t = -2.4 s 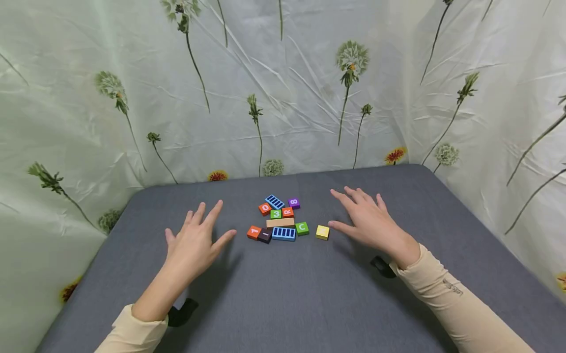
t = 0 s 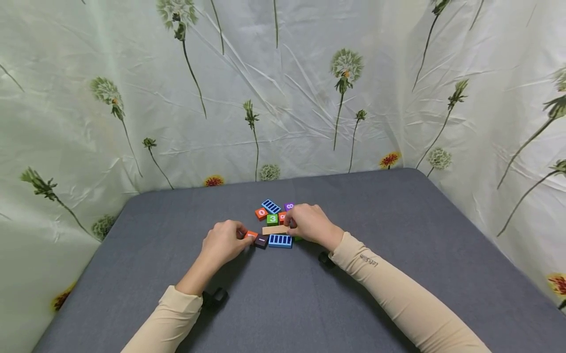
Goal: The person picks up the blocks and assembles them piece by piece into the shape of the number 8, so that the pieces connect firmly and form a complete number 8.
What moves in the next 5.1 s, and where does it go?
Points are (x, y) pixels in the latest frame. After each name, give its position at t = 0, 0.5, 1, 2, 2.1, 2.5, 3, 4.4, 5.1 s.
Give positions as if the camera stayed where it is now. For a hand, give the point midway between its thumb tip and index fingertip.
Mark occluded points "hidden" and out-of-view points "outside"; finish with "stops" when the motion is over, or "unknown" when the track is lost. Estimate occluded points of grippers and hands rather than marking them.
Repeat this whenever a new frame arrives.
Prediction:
blue striped rectangular block: (280, 241) (281, 247) (282, 253) stops
right hand: (283, 231) (284, 237) (285, 244) (285, 241) (285, 242) (285, 243) (285, 243) (285, 241) (297, 235)

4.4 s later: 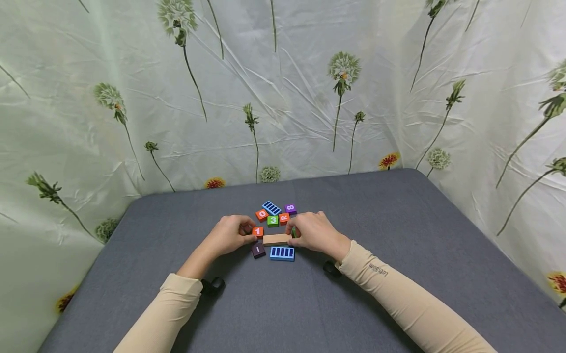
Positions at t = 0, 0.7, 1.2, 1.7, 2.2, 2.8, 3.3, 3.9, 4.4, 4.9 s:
right hand: (285, 242) (297, 236) (298, 237) (297, 231) (294, 230) (295, 232) (295, 233) (295, 233) (292, 235) (291, 245)

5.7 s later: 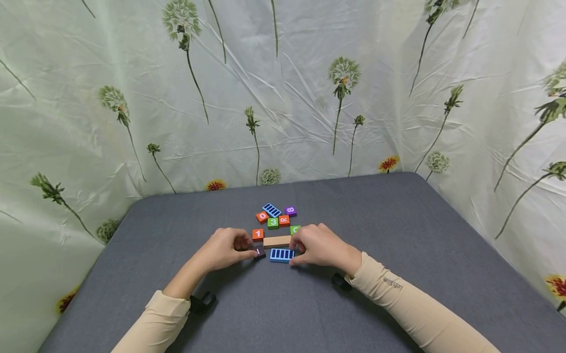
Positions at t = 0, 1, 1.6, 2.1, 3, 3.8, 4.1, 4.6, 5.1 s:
blue striped rectangular block: (282, 255) (318, 255) (333, 259) stops
yellow square block: (318, 241) (318, 241) (318, 241) (318, 241) (318, 241) (317, 240) (315, 243) (309, 245) (299, 250)
right hand: (289, 260) (328, 257) (341, 259) (343, 259) (327, 241) (317, 241) (316, 244) (311, 249) (302, 254)

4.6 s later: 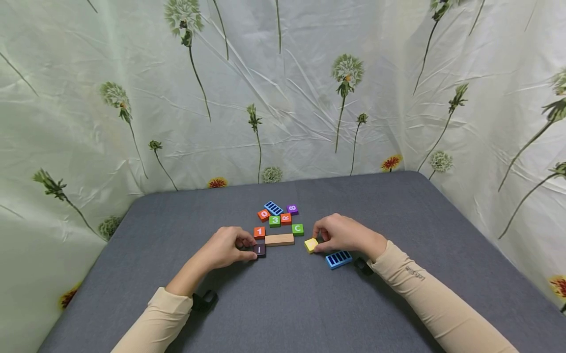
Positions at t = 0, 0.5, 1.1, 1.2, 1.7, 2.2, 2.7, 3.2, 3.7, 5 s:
yellow square block: (311, 244) (301, 248) stops
left hand: (252, 254) (252, 254) (252, 254) (252, 254) (251, 255) (252, 254) (253, 254) (253, 240) (266, 225) (273, 225)
right hand: (313, 248) (304, 253) stops

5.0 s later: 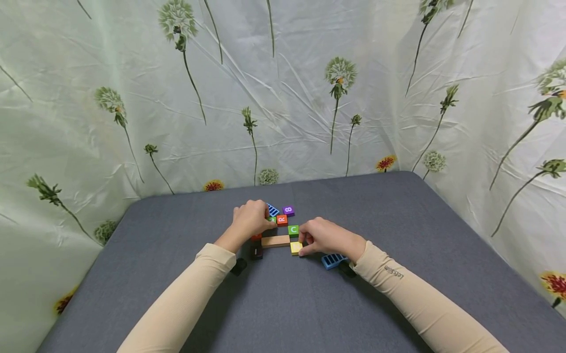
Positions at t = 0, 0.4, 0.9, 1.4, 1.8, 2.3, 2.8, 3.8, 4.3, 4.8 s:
green number 3 block: (272, 221) (271, 220) (271, 219) (270, 219) (270, 220) (269, 219) (267, 228) (265, 262) (263, 270) (263, 271)
left hand: (268, 226) (268, 223) (267, 225) (266, 224) (266, 224) (265, 224) (264, 233) (261, 269) (259, 277) (258, 279)

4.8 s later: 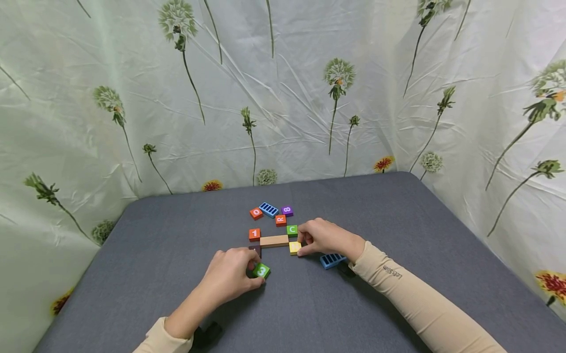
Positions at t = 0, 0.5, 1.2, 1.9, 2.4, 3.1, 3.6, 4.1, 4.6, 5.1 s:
left hand: (258, 279) (256, 279) (255, 276) (255, 274) (255, 274) (253, 267) stops
right hand: (298, 253) (298, 253) (297, 253) (297, 252) (296, 252) (296, 252) (296, 245) (293, 233) (283, 223) (277, 224)

